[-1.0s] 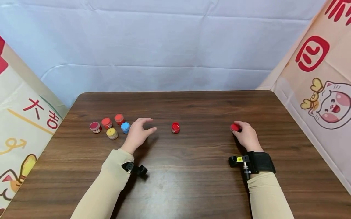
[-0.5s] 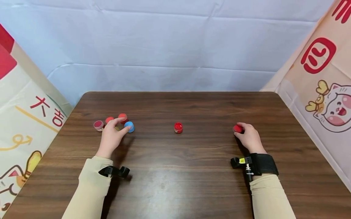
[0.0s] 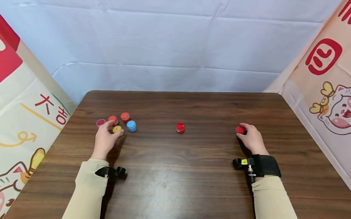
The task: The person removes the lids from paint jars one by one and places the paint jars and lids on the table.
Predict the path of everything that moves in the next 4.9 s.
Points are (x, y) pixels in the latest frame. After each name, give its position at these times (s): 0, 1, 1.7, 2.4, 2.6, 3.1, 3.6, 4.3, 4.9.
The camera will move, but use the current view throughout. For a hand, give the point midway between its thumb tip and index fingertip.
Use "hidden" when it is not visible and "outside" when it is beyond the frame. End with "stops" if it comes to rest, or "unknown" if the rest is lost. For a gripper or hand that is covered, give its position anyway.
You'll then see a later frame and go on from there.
yellow paint jar: (118, 132) (118, 132) (126, 121) (168, 139) (177, 145) (185, 143) (188, 144) (188, 151) (184, 144)
yellow jar lid: (117, 129) (117, 129) (124, 118) (172, 136) (181, 143) (190, 141) (192, 141) (192, 150) (189, 142)
left hand: (123, 126) (124, 130) (131, 117) (174, 139) (181, 145) (191, 144) (194, 146) (197, 157) (191, 145)

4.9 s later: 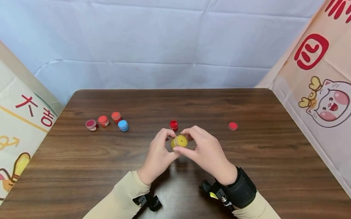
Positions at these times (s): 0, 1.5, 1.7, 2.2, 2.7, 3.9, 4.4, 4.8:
left hand: (183, 143) (185, 145) (186, 146) stops

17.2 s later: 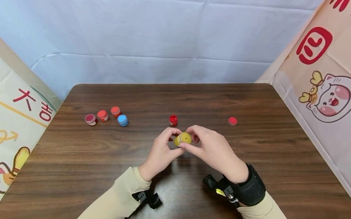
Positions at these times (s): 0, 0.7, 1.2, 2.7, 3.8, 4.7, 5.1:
yellow paint jar: (179, 141) (178, 141) (178, 141) (182, 142) (187, 132) (187, 119) (187, 119)
yellow jar lid: (185, 138) (186, 138) (185, 139) (189, 140) (230, 115) (249, 112) (249, 119)
left hand: (189, 141) (188, 141) (188, 142) (191, 143) (193, 133) (191, 120) (191, 120)
right hand: (188, 141) (187, 140) (187, 141) (191, 141) (232, 116) (253, 113) (253, 119)

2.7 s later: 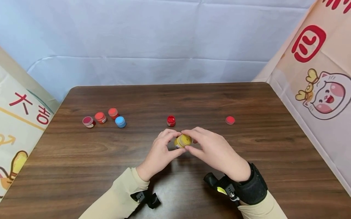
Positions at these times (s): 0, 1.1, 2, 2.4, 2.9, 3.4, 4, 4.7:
yellow paint jar: (179, 142) (184, 132) (184, 119) stops
yellow jar lid: (186, 140) (226, 114) (246, 111) (247, 118) (242, 120) (242, 120) (242, 121) hidden
left hand: (189, 143) (190, 133) (189, 120) (189, 120) (189, 119) (176, 114) (124, 120) (126, 123)
right hand: (188, 141) (229, 115) (250, 112) (250, 118) (246, 119) (245, 119) (245, 120) (245, 111)

